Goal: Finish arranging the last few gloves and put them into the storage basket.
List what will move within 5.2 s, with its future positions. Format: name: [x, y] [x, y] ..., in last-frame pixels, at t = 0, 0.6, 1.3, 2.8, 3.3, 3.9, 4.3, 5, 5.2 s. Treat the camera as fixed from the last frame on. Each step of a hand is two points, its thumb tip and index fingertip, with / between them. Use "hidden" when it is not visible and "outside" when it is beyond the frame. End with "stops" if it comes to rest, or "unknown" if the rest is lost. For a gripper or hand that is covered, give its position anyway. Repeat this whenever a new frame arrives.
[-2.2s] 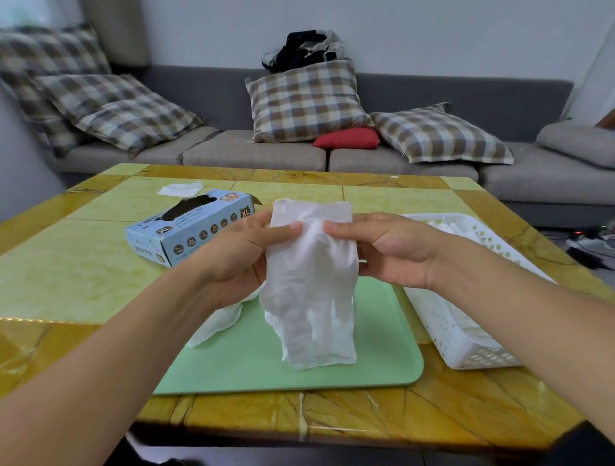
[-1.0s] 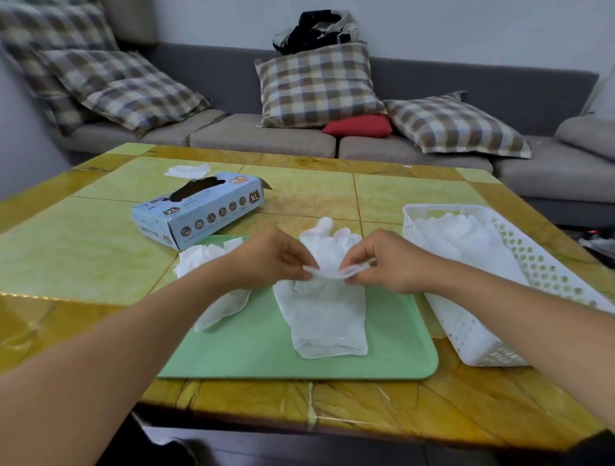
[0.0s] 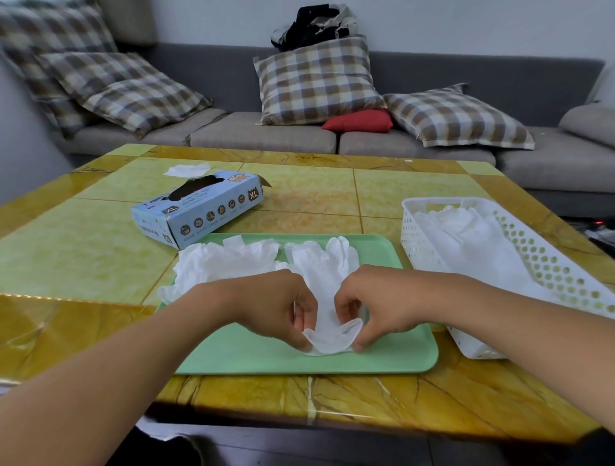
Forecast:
white disposable glove: [325, 286] [334, 288] [321, 241] [541, 95] [504, 236] [480, 248] [471, 248] [468, 251] [468, 245]
white disposable glove: [325, 300] [337, 294] [324, 255] [543, 105] [507, 241] [483, 256] [475, 256] [465, 260] [491, 279]
left hand: [311, 345]/[312, 333] [320, 278]/[319, 281] [318, 187]/[318, 173] [575, 19]/[547, 40] [489, 285]/[494, 280] [468, 270]/[462, 247] [466, 280]/[441, 242] [459, 272]/[454, 251] [413, 214]/[416, 210]
right hand: [350, 352]/[345, 327] [338, 306]/[351, 303] [336, 189]/[328, 185] outside [529, 274]/[524, 263] [480, 292]/[460, 246] [476, 288]/[455, 210] [452, 290]/[434, 244] [463, 252]/[462, 219]

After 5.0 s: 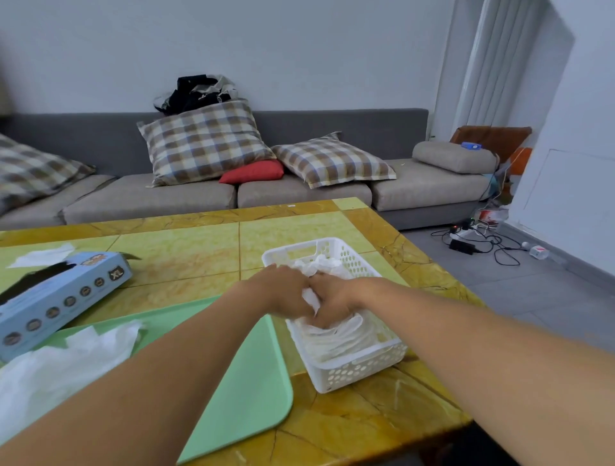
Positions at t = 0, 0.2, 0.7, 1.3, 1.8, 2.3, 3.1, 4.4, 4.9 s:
white disposable glove: [317, 298] [334, 312] hidden hidden hidden hidden hidden hidden hidden
bunch of white disposable gloves: [58, 370] [58, 370] [13, 410] [89, 338] [108, 327] [120, 341] [94, 328] [54, 314] [52, 325]
blue glove box: [58, 298] [58, 298] [58, 298] [58, 298] [58, 298] [32, 305] [102, 285] stops
left hand: [312, 311]/[312, 291] [252, 272]/[256, 267] [19, 370]/[12, 361] [123, 321]/[126, 314] [87, 306]/[75, 299] [2, 339]/outside [111, 275]/[136, 292] [92, 304]/[106, 303] [79, 315]/[96, 308]
right hand: [312, 328]/[299, 286] [304, 295]/[307, 263] [27, 455]/[47, 376] [100, 311]/[107, 316] [115, 318]/[115, 308] [128, 329]/[130, 319] [112, 307]/[116, 305] [126, 273]/[142, 269] [173, 255]/[178, 255]

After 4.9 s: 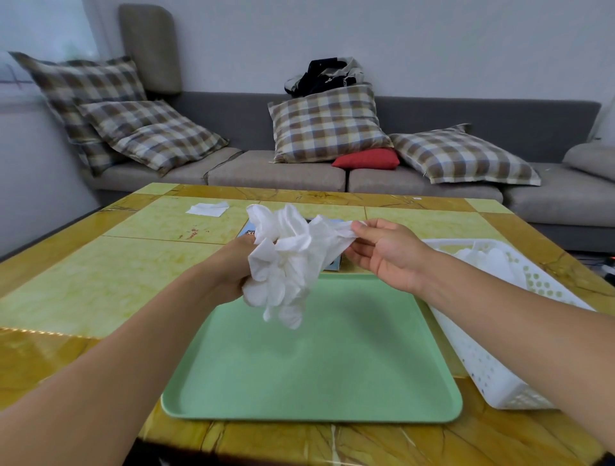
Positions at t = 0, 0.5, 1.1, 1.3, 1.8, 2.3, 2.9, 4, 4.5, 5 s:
bunch of white disposable gloves: [282, 266] [249, 314] [264, 325] [264, 325] [264, 325] [264, 325] [264, 325] [264, 325] [225, 331] [241, 325]
white disposable glove: [332, 238] [363, 259] [348, 307] [350, 302] [373, 221] [361, 348] [367, 345] [359, 366] stops
left hand: [279, 262]/[287, 260] [272, 301]/[256, 293] [349, 253]/[340, 261] [346, 265]/[341, 274] [339, 235]/[340, 232] [324, 346]/[329, 329] [359, 389]/[355, 320] [293, 259]/[289, 247] [245, 349]/[267, 286] [265, 269]/[272, 274]
right hand: [350, 227]/[356, 227] [365, 215]/[346, 223] [355, 268]/[338, 271] [361, 249]/[342, 252] [389, 208]/[372, 187] [377, 354]/[359, 316] [367, 302]/[382, 298] [349, 297]/[347, 286] [262, 340]/[265, 340] [289, 295]/[284, 284]

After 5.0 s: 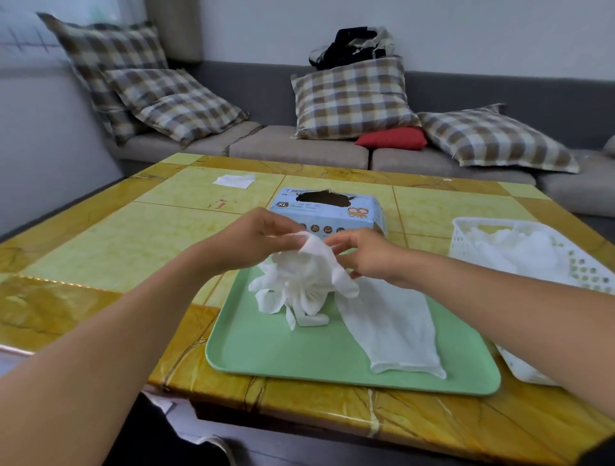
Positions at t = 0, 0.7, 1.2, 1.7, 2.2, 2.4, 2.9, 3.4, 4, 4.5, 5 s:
bunch of white disposable gloves: [298, 283] [292, 291] [371, 305] stops
white disposable glove: [389, 319] [389, 319] [389, 319] [389, 319] [389, 319] [389, 319] [389, 319] [389, 319] [389, 319] [389, 319] [410, 318]
white disposable glove: [322, 258] [434, 236] [405, 244] [420, 250] [418, 281] [397, 241] [410, 265] [387, 270] [396, 275] [394, 299] [396, 306]
left hand: [307, 237]/[312, 243] [313, 298]/[306, 273] [393, 193]/[399, 214] [424, 203]/[418, 205] [457, 218]/[440, 194] [388, 195]/[397, 176] [403, 196]/[413, 179] [381, 217]/[380, 210] [362, 301]/[379, 301] [372, 343]/[386, 341] [404, 375]/[380, 350]
right hand: [325, 265]/[319, 255] [426, 199]/[449, 213] [424, 184]/[398, 216] [435, 197]/[419, 202] [414, 197]/[390, 207] [454, 164]/[437, 170] [441, 216]/[427, 213] [408, 218]/[402, 216] [420, 307]/[421, 307] [419, 343]/[415, 336] [417, 368]/[434, 353]

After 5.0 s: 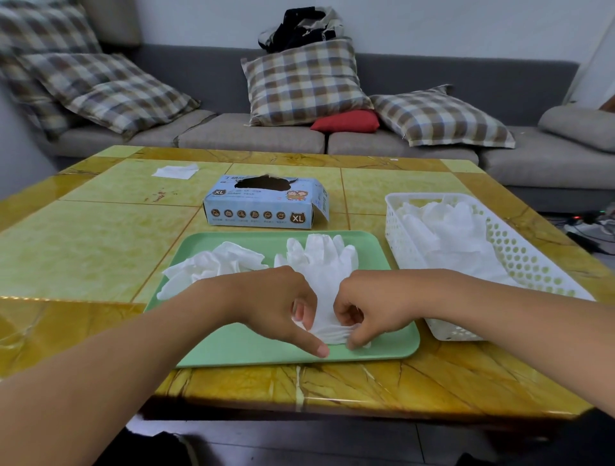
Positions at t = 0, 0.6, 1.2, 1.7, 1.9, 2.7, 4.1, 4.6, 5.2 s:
white disposable glove: [325, 293] [330, 231] [314, 229] [499, 179] [546, 199] [487, 245] [462, 289] [451, 245] [451, 245]
white disposable glove: [323, 283] [328, 220] [314, 217] [463, 169] [506, 188] [468, 237] [462, 285] [449, 238] [449, 238]
left hand: [326, 349]/[309, 328] [309, 152]/[313, 165] [298, 152]/[308, 159] [486, 68]/[472, 89] [514, 82]/[504, 100] [449, 278]/[457, 275] [466, 282]/[448, 233] [410, 204]/[415, 194] [213, 316]/[219, 257]
right hand: [345, 341]/[361, 325] [368, 147]/[332, 155] [338, 173]/[330, 157] [544, 80]/[512, 78] [571, 86]/[554, 83] [507, 275]/[503, 267] unknown

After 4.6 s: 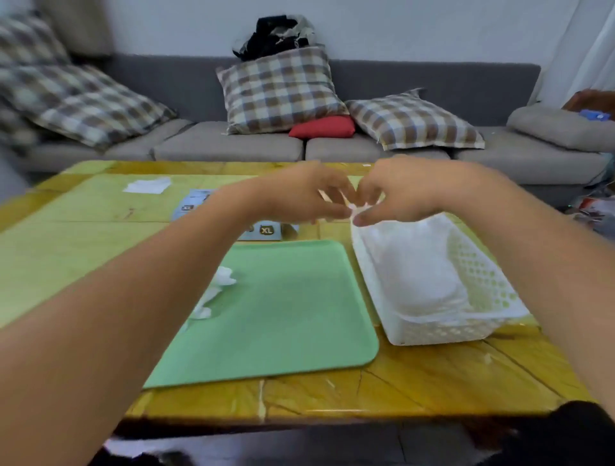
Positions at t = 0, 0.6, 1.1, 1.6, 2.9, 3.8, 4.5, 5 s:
bunch of white disposable gloves: [211, 291] [156, 300] [209, 283] [230, 266] [219, 270] [200, 272] [119, 285] [119, 285]
white disposable glove: hidden hidden hidden hidden [246, 254] [248, 267] [276, 269] [261, 273]
left hand: [345, 217]/[351, 205] [157, 339]/[167, 276] [202, 276]/[211, 270] [233, 248]/[230, 236] [210, 230]/[202, 223] [182, 235]/[179, 236] [273, 266]/[278, 259] [248, 251]/[251, 229]
right hand: [349, 226]/[357, 207] [178, 314]/[182, 309] [228, 313]/[220, 274] [234, 271]/[248, 275] [247, 235]/[250, 231] [251, 224]/[237, 214] [271, 191]/[254, 209] [276, 225]/[270, 200]

